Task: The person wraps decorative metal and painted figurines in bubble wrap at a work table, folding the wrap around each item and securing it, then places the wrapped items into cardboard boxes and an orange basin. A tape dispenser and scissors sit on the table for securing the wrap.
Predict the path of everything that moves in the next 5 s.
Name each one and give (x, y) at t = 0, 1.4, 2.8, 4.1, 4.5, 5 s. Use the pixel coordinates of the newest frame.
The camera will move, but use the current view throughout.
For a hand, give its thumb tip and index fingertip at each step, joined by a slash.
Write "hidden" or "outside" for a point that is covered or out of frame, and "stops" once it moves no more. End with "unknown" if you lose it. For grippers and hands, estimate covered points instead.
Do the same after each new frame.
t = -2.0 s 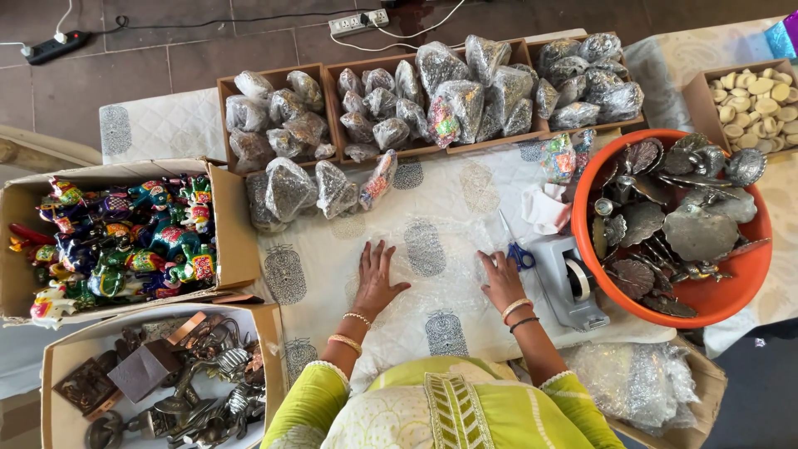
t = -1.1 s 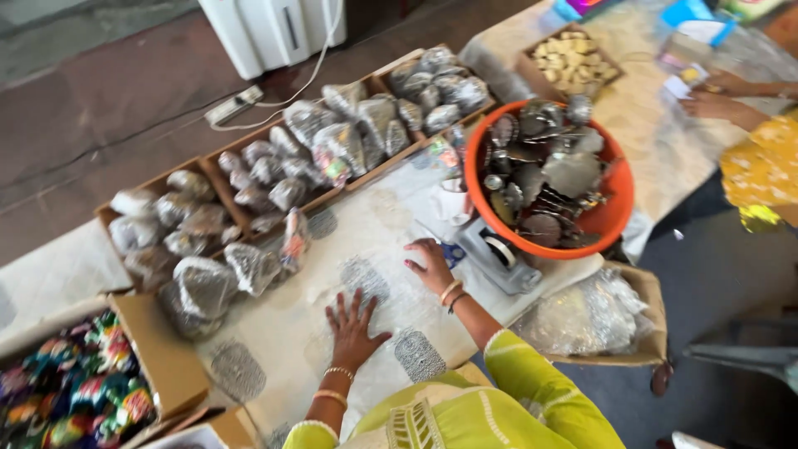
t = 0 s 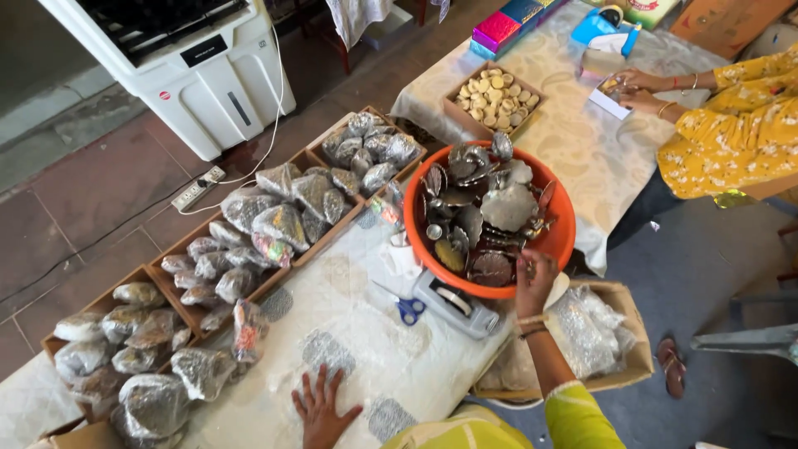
round metal peacock figurine: hidden (509, 248) (536, 226) (335, 377) stops
bubble-wrapped green and orange figurine: (383, 211) (383, 211) (383, 211) (372, 229) (381, 209) (380, 211)
left hand: (363, 411)/(338, 372) (354, 407)/(336, 373) (343, 401)/(338, 385) (336, 386)/(328, 372) stops
right hand: (517, 262)/(522, 255) (505, 260)/(503, 244) (553, 218)/(550, 222) (378, 244)/(377, 217) (388, 220)/(390, 195) (401, 225)/(380, 193)

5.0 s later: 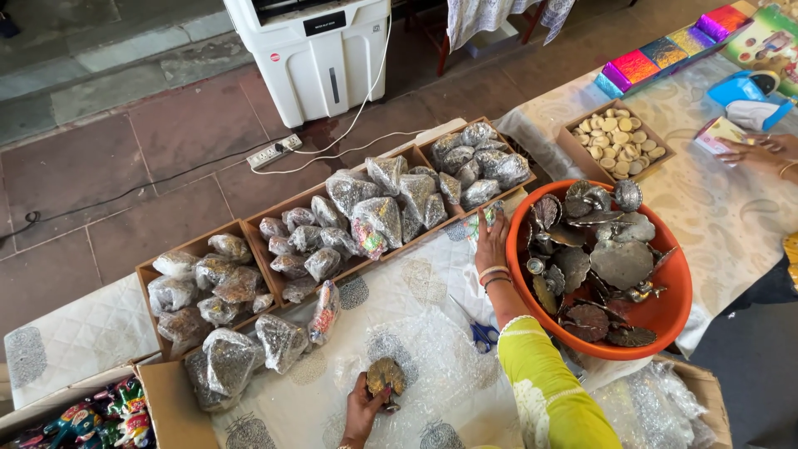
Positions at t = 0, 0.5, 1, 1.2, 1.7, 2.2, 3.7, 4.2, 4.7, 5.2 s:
round metal peacock figurine: (385, 378) (386, 378) (384, 378) (382, 391) (377, 379) (390, 387) (414, 397) (419, 379) (401, 383) (406, 381)
white wiping cloth: (470, 282) (454, 299) (437, 318) (403, 364) (426, 383) (401, 380) (475, 301) stops
left hand: (388, 389)/(382, 376) (388, 389)/(379, 371) (382, 391)/(380, 375) (387, 394)/(386, 376) (378, 394)/(373, 377) (391, 394)/(386, 372) (403, 405)/(400, 392) (398, 438)/(388, 398) (390, 437)/(384, 408) (355, 400)/(360, 382)
right hand: (492, 243)/(482, 206) (470, 278)/(474, 250) (441, 324)/(437, 318) (397, 396)/(388, 383) (451, 407)/(444, 400) (411, 406)/(404, 377) (420, 415)/(419, 391) (421, 389)/(420, 364) (404, 411)/(403, 371) (409, 402)/(412, 376)

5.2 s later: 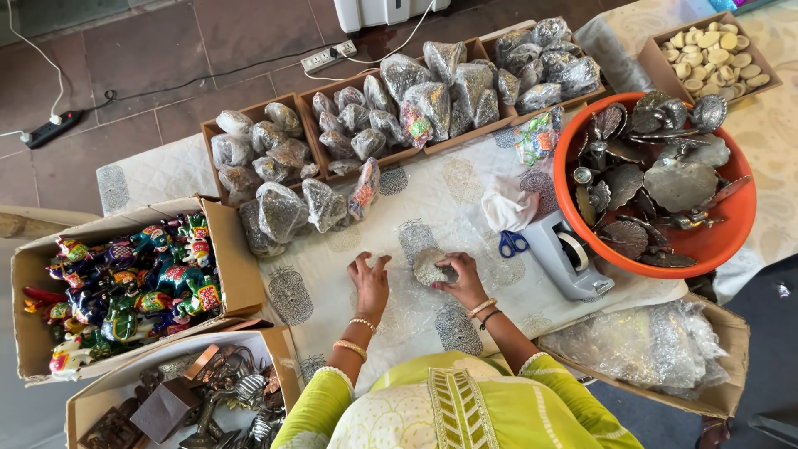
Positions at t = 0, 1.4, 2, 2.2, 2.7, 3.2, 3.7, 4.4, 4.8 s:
clear bubble wrap sheet: (430, 259) (445, 259) (450, 263) (458, 262) (455, 257) (452, 262) (444, 275) (446, 292) (456, 282)
round metal peacock figurine: (431, 267) (441, 270) (442, 268) (448, 270) (445, 271) stops
left hand: (384, 274)/(390, 259) (427, 282)/(440, 275) (426, 288)/(458, 272) (426, 287)/(458, 271) (425, 289)/(457, 272) (424, 288)/(456, 272) (424, 288)/(449, 275) (425, 280)/(453, 266) (429, 283)/(452, 268)
right hand: (431, 285)/(438, 264) (452, 260)/(459, 261) (461, 262)/(467, 252) (463, 273)/(467, 260) (457, 239)/(464, 223) (448, 244)/(451, 238) (466, 280)/(453, 270) (465, 277)/(455, 266) (446, 316)/(447, 297)

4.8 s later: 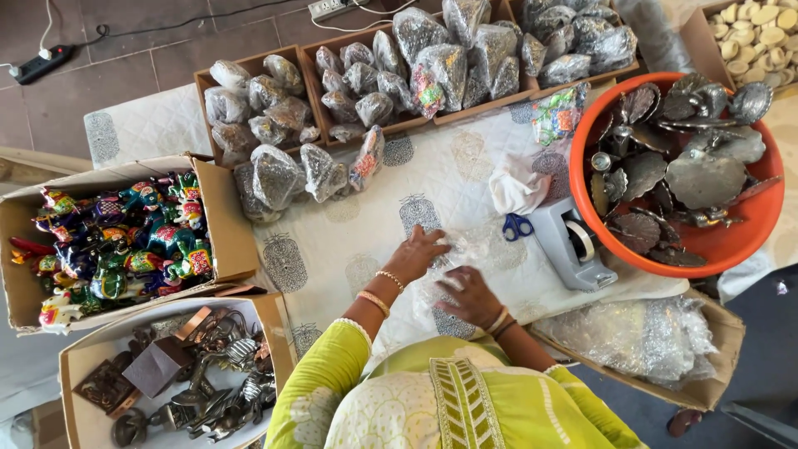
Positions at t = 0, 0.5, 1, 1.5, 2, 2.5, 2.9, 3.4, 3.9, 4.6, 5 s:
clear bubble wrap sheet: (454, 259) (456, 250) (454, 249) (456, 254) (446, 248) (457, 253) (468, 250) (459, 250) (460, 253) stops
left hand: (426, 261)/(451, 248) (422, 258)/(450, 249) (441, 266)/(446, 251) (442, 264)/(450, 242) (436, 260)/(432, 232) (433, 261)/(453, 245) (429, 262)/(458, 249) (431, 260)/(462, 246) (431, 256)/(467, 245) (432, 254)/(464, 238) (442, 256)/(464, 238)
right hand: (441, 297)/(443, 278) (447, 280)/(446, 276) (459, 251)/(464, 246) (464, 252)/(468, 234) (452, 252)/(459, 239) (453, 250)/(459, 240) (482, 235)/(483, 227) (467, 241)/(471, 239) (466, 253)/(467, 247) (467, 274)/(464, 253) (455, 275)/(454, 257)

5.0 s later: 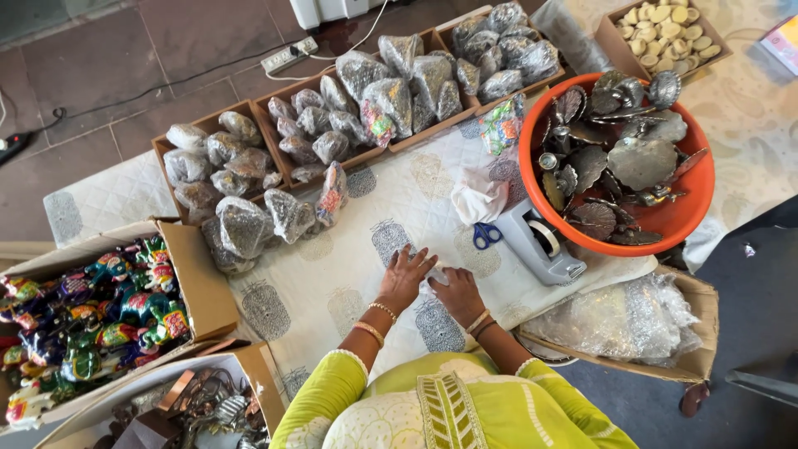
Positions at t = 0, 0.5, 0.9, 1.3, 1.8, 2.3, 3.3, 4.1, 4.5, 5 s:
clear bubble wrap sheet: (431, 274) (433, 263) (445, 267) (438, 274) (429, 267) (426, 273) (416, 273) (415, 266) stops
left hand: (418, 276)/(436, 255) (430, 279)/(436, 256) (433, 275)/(438, 258) (426, 273)/(436, 257) (436, 282)/(432, 253) (416, 276)/(419, 264) (404, 274)/(407, 269) (405, 270)/(403, 266) (412, 276)/(404, 264) (409, 272)/(397, 256)
right hand: (434, 292)/(429, 275) (437, 265)/(445, 255) (457, 275)/(464, 266) (436, 281)/(437, 272) (435, 272)/(437, 256) (433, 273)/(433, 260) (430, 270)/(423, 263) (424, 268)/(422, 259) (421, 269)/(419, 265) (415, 271)/(417, 257)

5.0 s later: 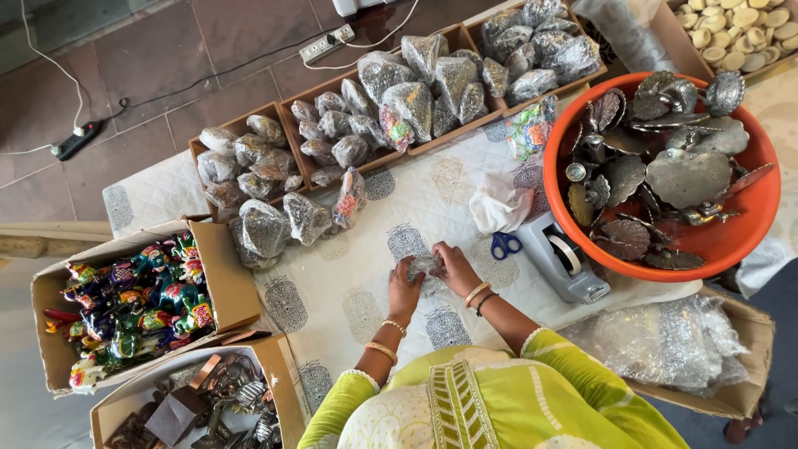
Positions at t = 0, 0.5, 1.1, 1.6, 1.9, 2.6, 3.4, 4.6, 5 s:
right hand: (429, 273)/(432, 260) (431, 278)/(435, 265) (565, 279)/(565, 275) (596, 281)/(598, 276) (601, 281)/(602, 276) (590, 283)/(594, 280) (597, 288)/(605, 282) (490, 291)/(489, 293) (437, 272)/(441, 273)

